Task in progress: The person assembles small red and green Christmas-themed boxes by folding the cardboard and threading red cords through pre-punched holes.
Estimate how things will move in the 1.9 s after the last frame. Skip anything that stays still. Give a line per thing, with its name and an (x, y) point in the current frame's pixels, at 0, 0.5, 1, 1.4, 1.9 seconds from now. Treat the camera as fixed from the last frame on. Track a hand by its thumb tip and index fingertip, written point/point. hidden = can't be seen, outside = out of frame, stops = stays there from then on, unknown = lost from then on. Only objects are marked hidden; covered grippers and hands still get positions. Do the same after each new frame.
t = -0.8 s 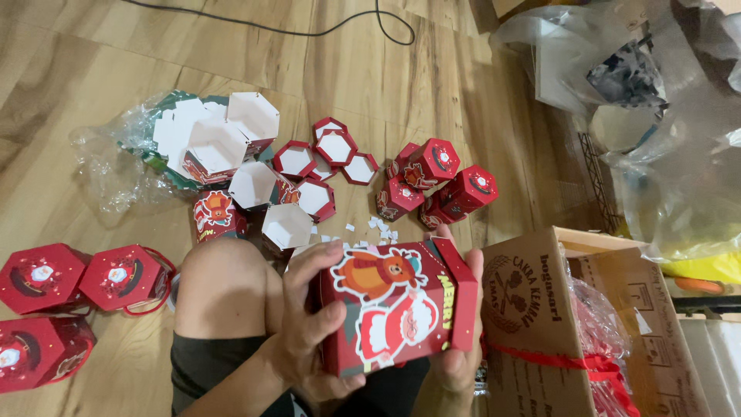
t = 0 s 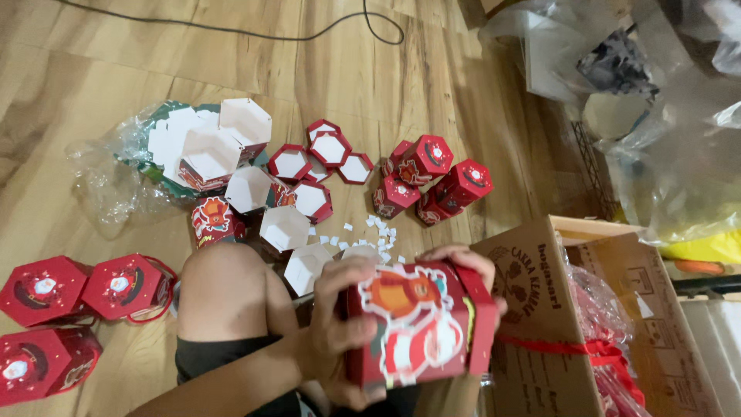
red hexagonal Christmas gift box with lid and red cord: (417, 323) (393, 258) (369, 250) (362, 235) (367, 236)
left hand: (366, 399)/(375, 332) (354, 260)/(348, 206) (322, 233)/(334, 213) (331, 237)/(309, 201) (321, 214)/(348, 218)
right hand: (513, 327)/(462, 271) (451, 240)/(419, 230) (426, 236)/(410, 239) (415, 233)/(401, 229) (406, 278)/(423, 237)

